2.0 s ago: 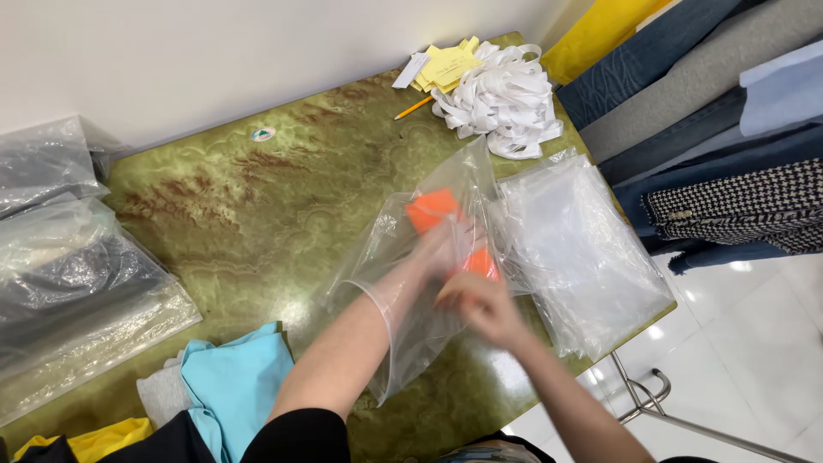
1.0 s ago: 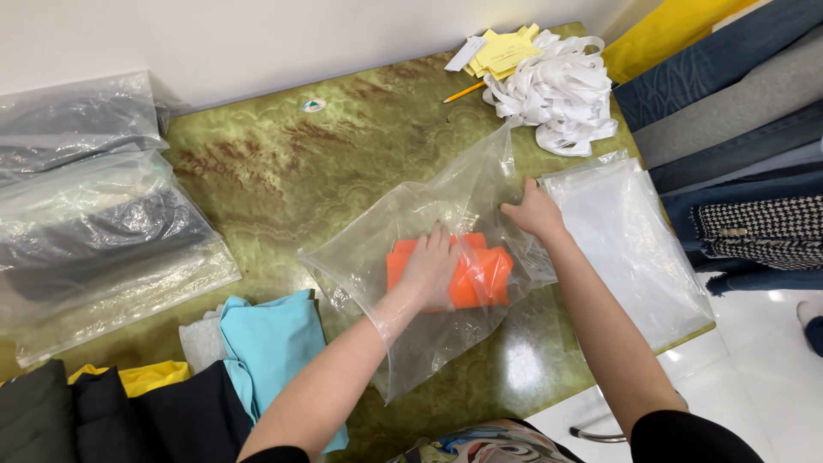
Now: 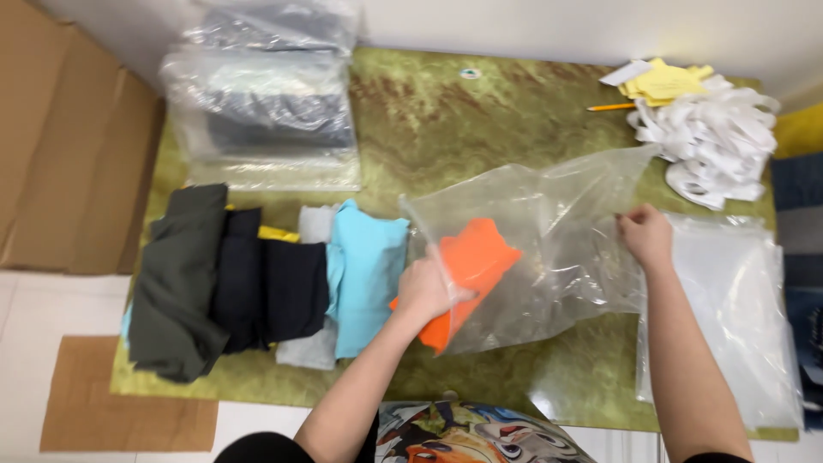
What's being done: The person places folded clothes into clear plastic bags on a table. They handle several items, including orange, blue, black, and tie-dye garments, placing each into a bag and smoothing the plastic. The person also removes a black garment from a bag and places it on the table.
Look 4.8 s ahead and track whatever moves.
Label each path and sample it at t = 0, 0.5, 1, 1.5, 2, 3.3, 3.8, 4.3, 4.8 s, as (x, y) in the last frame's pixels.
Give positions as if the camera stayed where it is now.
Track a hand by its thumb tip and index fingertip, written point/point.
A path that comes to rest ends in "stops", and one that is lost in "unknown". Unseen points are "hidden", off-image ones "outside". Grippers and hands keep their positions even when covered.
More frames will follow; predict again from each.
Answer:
orange folded garment: (459, 280) (322, 278) (308, 284) stops
clear plastic zip bag: (530, 255) (530, 233) (523, 240) (517, 240) (527, 233) (524, 234) (518, 234) (517, 239) (518, 241)
left hand: (478, 300)/(436, 259) (335, 295)/(281, 302) (366, 285)/(329, 261) (468, 283)/(453, 248) (468, 280)/(450, 247) (471, 225)/(455, 191) (467, 232)/(450, 198) (481, 272)/(463, 239) (481, 273)/(464, 239)
right hand: (621, 222)/(625, 219) (622, 217)/(629, 225) (616, 224)/(636, 224) (627, 298)/(641, 303) (675, 304)/(667, 315) (667, 181)/(666, 184) (670, 253)/(677, 238) (650, 308)/(650, 306) (641, 322)/(645, 332)

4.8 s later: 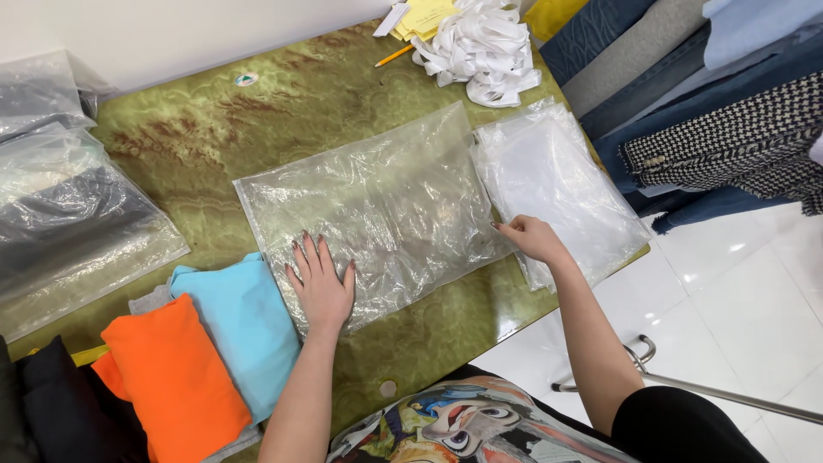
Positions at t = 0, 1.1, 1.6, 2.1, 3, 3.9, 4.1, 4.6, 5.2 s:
clear plastic zip bag: (375, 215) (377, 214) (377, 216) (377, 211) (318, 240) (312, 241) (311, 239) stops
left hand: (352, 264)/(321, 241) (350, 263)/(320, 242) (350, 264)/(321, 242) (350, 263)/(320, 241) (239, 244)/(243, 237) (326, 271)/(298, 250) stops
right hand: (497, 231)/(507, 235) (513, 210)/(513, 219) (485, 205)/(491, 209) (495, 209)/(496, 215) (294, 307)/(310, 300) (298, 239)/(294, 202) (300, 240)/(294, 203) (298, 241)/(293, 203) (286, 238)/(284, 192)

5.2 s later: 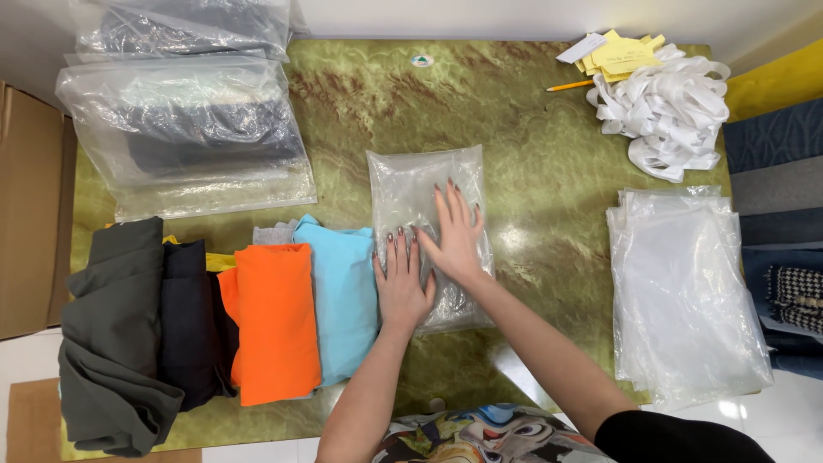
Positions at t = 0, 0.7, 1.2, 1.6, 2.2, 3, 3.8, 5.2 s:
clear plastic zip bag: (430, 238) (426, 233) (431, 234) (602, 262) (685, 295) (694, 298) (681, 306) (681, 306)
clear plastic zip bag: (193, 139) (193, 139) (193, 139) (193, 139) (193, 139) (193, 139) (193, 139) (241, 166)
black rolled garment: (212, 134) (212, 134) (212, 134) (212, 134) (212, 134) (212, 134) (212, 134) (235, 155)
left hand: (431, 274)/(415, 241) (429, 271)/(414, 241) (435, 272)/(420, 238) (497, 294)/(490, 256) (480, 296)/(472, 261) (468, 294)/(459, 262) (362, 291)/(353, 253) (368, 292)/(352, 254)
right hand: (413, 230)/(430, 187) (373, 214)/(375, 178) (462, 250)/(487, 235) (641, 284)/(638, 280) (751, 315)/(771, 309) (652, 265)/(691, 259) (281, 164)/(301, 151) (290, 156)/(291, 160)

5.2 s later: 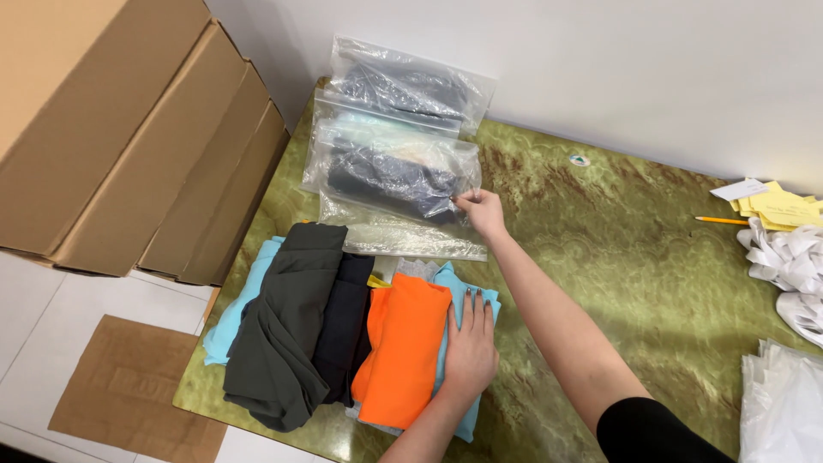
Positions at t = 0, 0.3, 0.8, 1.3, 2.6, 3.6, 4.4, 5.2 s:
clear plastic zip bag: (399, 195) (464, 208) (604, 287) (593, 297) (638, 246) (590, 294) (625, 270) (628, 273)
black rolled garment: (396, 185) (456, 202) (611, 275) (616, 289) (765, 281) (702, 284) (713, 208) (714, 248)
left hand: (492, 343)/(488, 302) (492, 345)/(488, 302) (500, 342)/(494, 307) (574, 328)/(559, 345) (620, 249)/(617, 257) (543, 322)/(540, 328) (620, 379)/(615, 402) (542, 307)/(525, 301)
right hand: (456, 200)/(458, 204) (525, 216)/(529, 220) (669, 351)/(663, 364) (657, 376)/(646, 386) (805, 270)/(806, 285) (728, 358)/(704, 367) (651, 327)/(669, 299) (603, 394)/(595, 390)

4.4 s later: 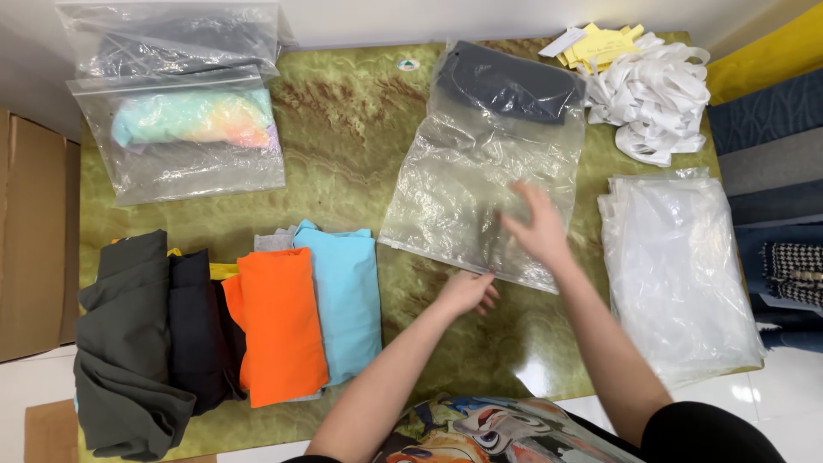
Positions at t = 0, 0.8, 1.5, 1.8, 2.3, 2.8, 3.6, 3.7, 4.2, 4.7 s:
clear plastic zip bag: (489, 167) (500, 173) (515, 193) (508, 196) (500, 201) (500, 201) (504, 207) (505, 211) (496, 217) (477, 246)
black rolled garment: (509, 84) (511, 126) (511, 126) (511, 126) (511, 126) (511, 126) (511, 126) (511, 126) (515, 134) (509, 172)
left hand: (494, 274)/(497, 295) (411, 236)/(399, 235) (452, 278)/(455, 303) (439, 283)/(438, 306) (420, 289)/(416, 314) (439, 302)/(416, 271) (468, 288)/(463, 292) (472, 287)/(468, 294) (509, 331)/(513, 325) (480, 257)/(482, 236)
right hand: (500, 218)/(509, 186) (481, 294)/(476, 293) (454, 286)/(448, 305) (473, 293)/(474, 304) (566, 305)/(566, 316) (585, 304)/(581, 318) (584, 309)/(614, 310) (541, 309)/(564, 283) (501, 275)/(517, 281) (466, 357)/(491, 361)

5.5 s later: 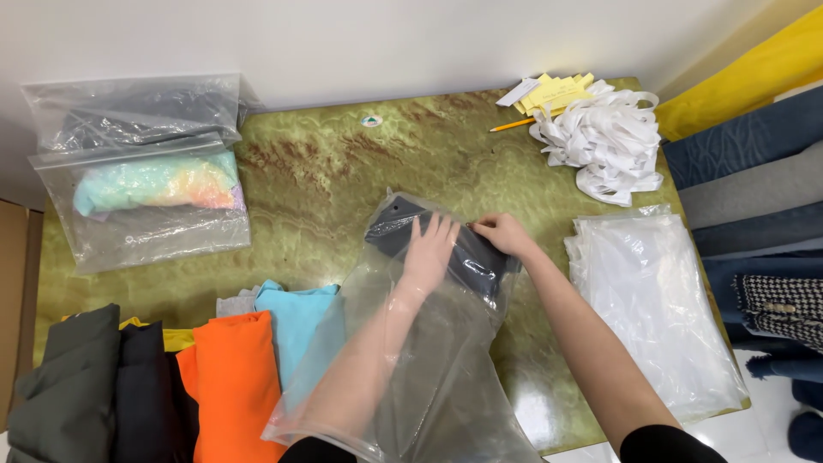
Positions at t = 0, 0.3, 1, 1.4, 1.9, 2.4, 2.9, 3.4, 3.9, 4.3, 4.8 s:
clear plastic zip bag: (411, 341) (409, 339) (425, 323) (428, 325) (456, 297) (450, 255) (444, 252) (439, 261) (444, 264) (453, 280) (455, 280)
black rolled garment: (440, 248) (437, 257) (408, 318) (407, 330) (356, 381) (249, 357) (211, 257) (211, 267) stops
left hand: (435, 251)/(456, 223) (434, 273)/(452, 230) (429, 357)/(394, 308) (423, 365)/(392, 322) (379, 394)/(330, 366) (266, 380)/(209, 337) (215, 288)/(209, 238) (239, 264)/(219, 214) (340, 231)/(323, 226) (356, 229)/(326, 224) (346, 221)/(335, 226)
right hand: (471, 227)/(471, 226) (475, 229)/(474, 229) (517, 232)/(516, 237) (521, 237)/(520, 242) (540, 230)/(537, 241) (540, 232)/(539, 243) (544, 234)/(541, 243) (539, 227)/(544, 236) (570, 234)/(573, 233) (574, 248)/(588, 244) (523, 192)/(530, 194)

